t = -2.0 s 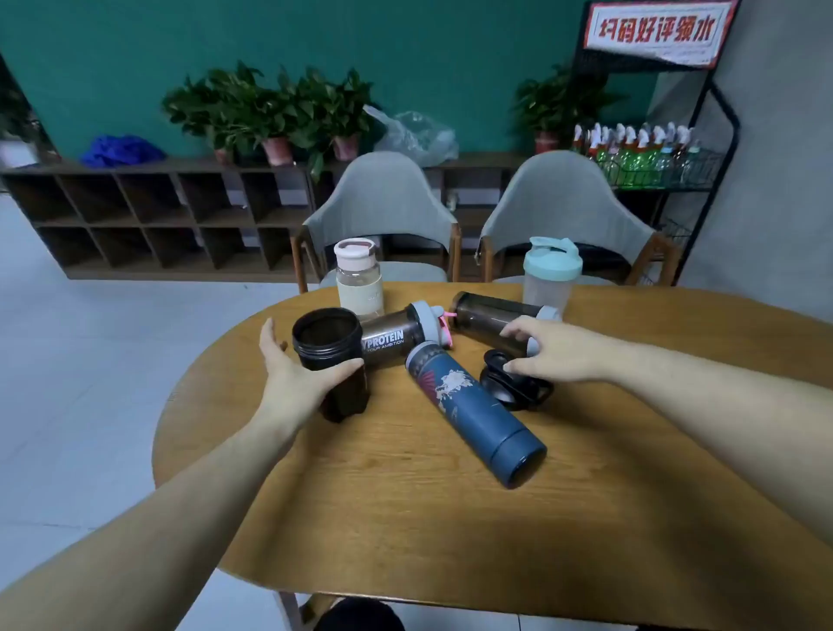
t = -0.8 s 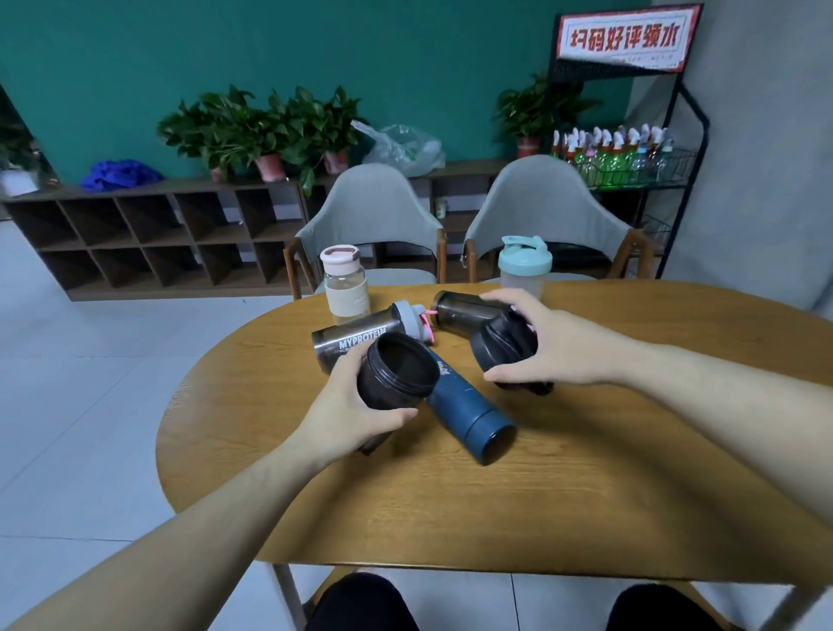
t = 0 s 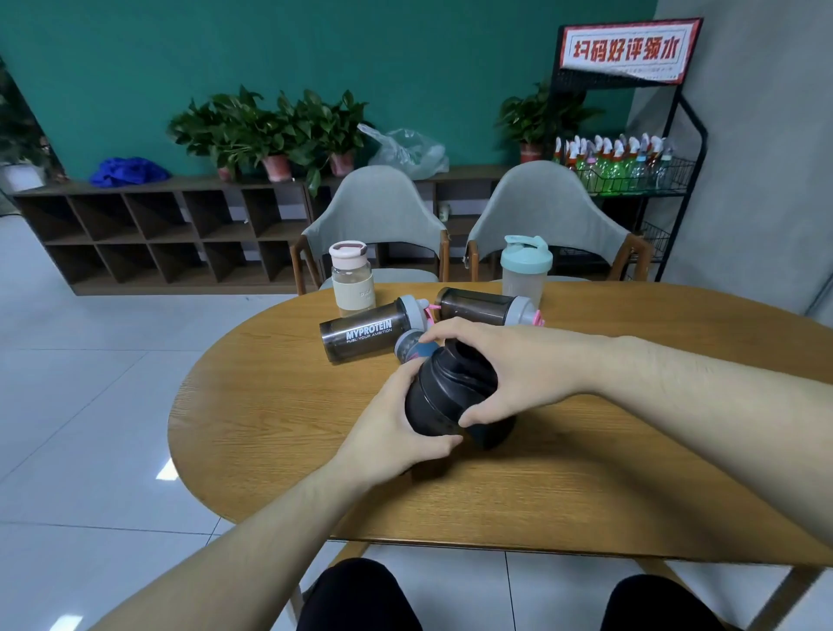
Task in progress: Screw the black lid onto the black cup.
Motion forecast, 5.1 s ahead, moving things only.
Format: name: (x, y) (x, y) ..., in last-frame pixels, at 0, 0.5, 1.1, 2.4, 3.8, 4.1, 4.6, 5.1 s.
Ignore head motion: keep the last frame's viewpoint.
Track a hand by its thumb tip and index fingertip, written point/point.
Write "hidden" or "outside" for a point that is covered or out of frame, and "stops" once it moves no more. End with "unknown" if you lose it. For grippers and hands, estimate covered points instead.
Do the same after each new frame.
black shaker cup: (429, 414) (432, 409) (430, 410) (427, 407) (415, 386) (413, 381) (424, 379) (443, 373)
black lid: (462, 377) (461, 382) (458, 373) (458, 373) (451, 363) (453, 354) (475, 352) (490, 343)
left hand: (459, 441)/(439, 359) (462, 430)/(443, 344) (451, 433)/(439, 355) (450, 433)/(443, 348) (443, 415)/(435, 328) (439, 412)/(437, 322) (448, 412)/(452, 324) (476, 407)/(482, 315)
right hand: (462, 415)/(422, 334) (429, 324)/(432, 312) (423, 382)/(447, 347) (458, 396)/(418, 350) (462, 419)/(426, 323) (458, 388)/(429, 313) (463, 402)/(445, 284) (468, 377)/(453, 310)

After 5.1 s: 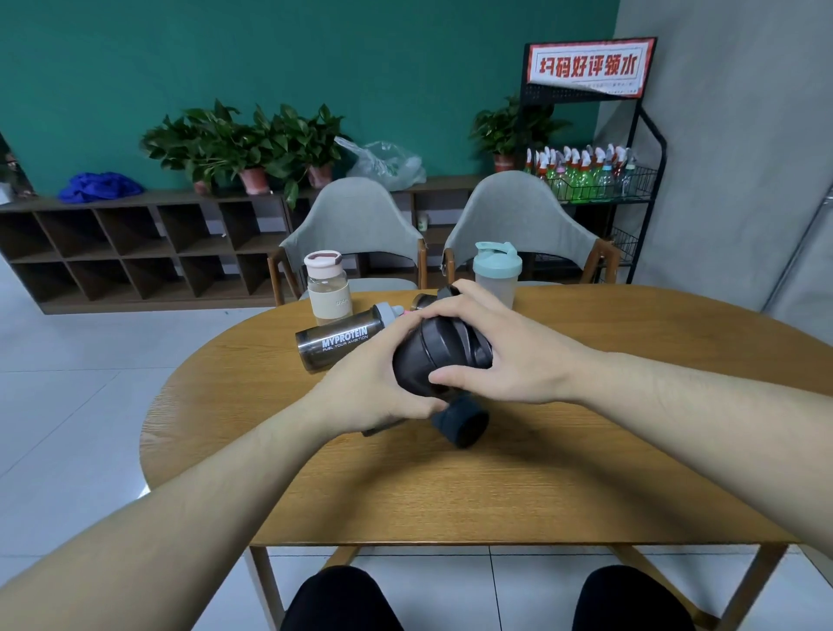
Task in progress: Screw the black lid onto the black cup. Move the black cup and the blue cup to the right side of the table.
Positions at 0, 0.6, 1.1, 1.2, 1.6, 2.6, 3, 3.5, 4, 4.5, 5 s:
black shaker cup: (410, 373) (440, 362) (483, 329) (490, 330) (558, 345) (646, 352) (714, 307) (750, 272) (736, 281) (731, 283) (732, 277)
black lid: (454, 342) (482, 330) (514, 269) (520, 270) (595, 279) (685, 281) (756, 238) (779, 217) (756, 235) stops
blue thermos cup: (452, 411) (452, 411) (452, 411) (452, 411) (444, 398) (527, 317) (638, 270) (691, 254) (687, 256) (698, 257) (697, 248)
left hand: (443, 405)/(447, 317) (472, 394)/(459, 295) (515, 343)/(472, 257) (520, 345)/(479, 260) (442, 374)/(468, 321) (543, 348)/(537, 288) (662, 273)/(622, 243) (713, 251)/(674, 237) (708, 253)/(672, 240) (733, 248)/(677, 240) (699, 265)/(658, 258)
right hand: (434, 376)/(419, 312) (455, 366)/(453, 271) (466, 306)/(515, 274) (473, 307)/(518, 275) (544, 317)/(595, 286) (627, 333)/(691, 286) (701, 290)/(755, 251) (743, 253)/(779, 233) (728, 264)/(756, 245) (723, 270)/(752, 251) (746, 287)/(772, 266)

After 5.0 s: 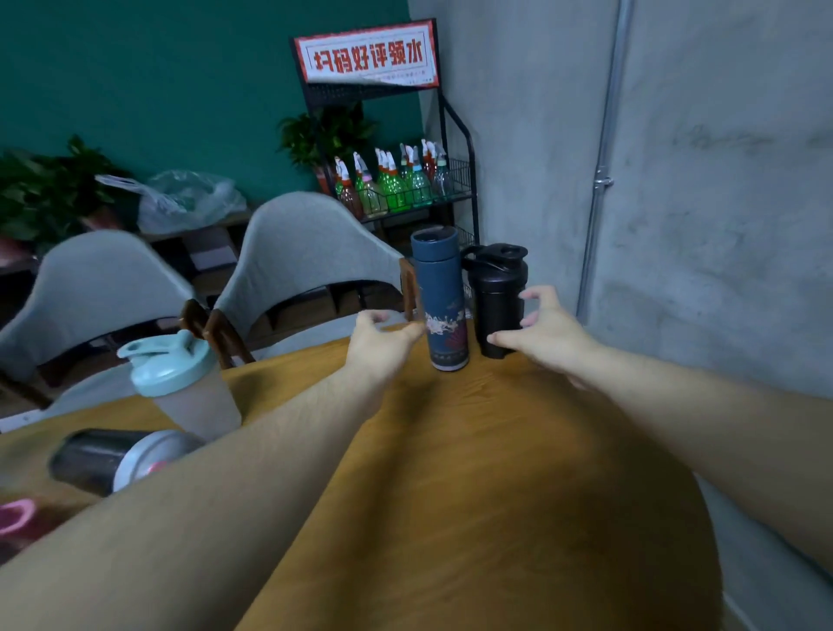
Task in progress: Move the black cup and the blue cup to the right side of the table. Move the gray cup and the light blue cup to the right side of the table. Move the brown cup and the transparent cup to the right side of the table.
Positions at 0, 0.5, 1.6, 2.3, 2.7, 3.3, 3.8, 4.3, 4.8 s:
gray shaker cup with pink flip cap: (124, 462) (124, 462) (143, 462) (210, 405) (391, 397) (464, 359) (472, 354) (457, 351) (457, 351)
shaker cup with light blue lid: (187, 386) (187, 386) (185, 382) (312, 329) (495, 367) (534, 346) (536, 344) (530, 326) (530, 326)
left hand: (422, 321)/(386, 313) (191, 462)/(186, 448) (135, 505)/(177, 414) (238, 428)/(204, 348) (426, 392)/(369, 341) (499, 348)/(439, 321) (501, 360)/(421, 322) (297, 426)/(288, 399) outside
right hand: (486, 337)/(519, 297) (274, 430)/(321, 351) (145, 415)/(206, 365) (268, 346)/(347, 291) (458, 380)/(503, 323) (503, 359)/(535, 322) (512, 385)/(559, 337) (417, 434)/(444, 400) (115, 470)/(155, 432)

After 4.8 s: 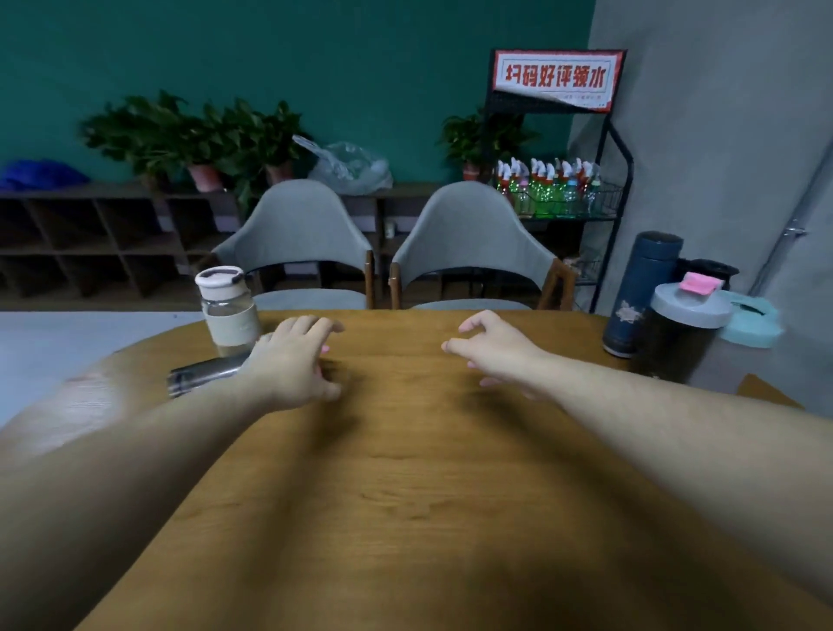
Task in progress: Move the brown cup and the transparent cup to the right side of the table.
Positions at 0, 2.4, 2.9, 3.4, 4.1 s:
brown MYPROTEIN shaker cup: (224, 373) (393, 322) (563, 349) (612, 375) (610, 368)
transparent cup with pale sleeve: (229, 311) (520, 330) (762, 393) (785, 404) (774, 399)
left hand: (344, 389)/(342, 326) (438, 337)/(399, 298) (709, 391)/(640, 328) (782, 419)/(712, 357) (774, 426)/(670, 355)
right hand: (442, 341)/(456, 327) (502, 330)/(538, 299) (754, 393)/(794, 359) (783, 410)/(820, 380) (784, 429)/(816, 394)

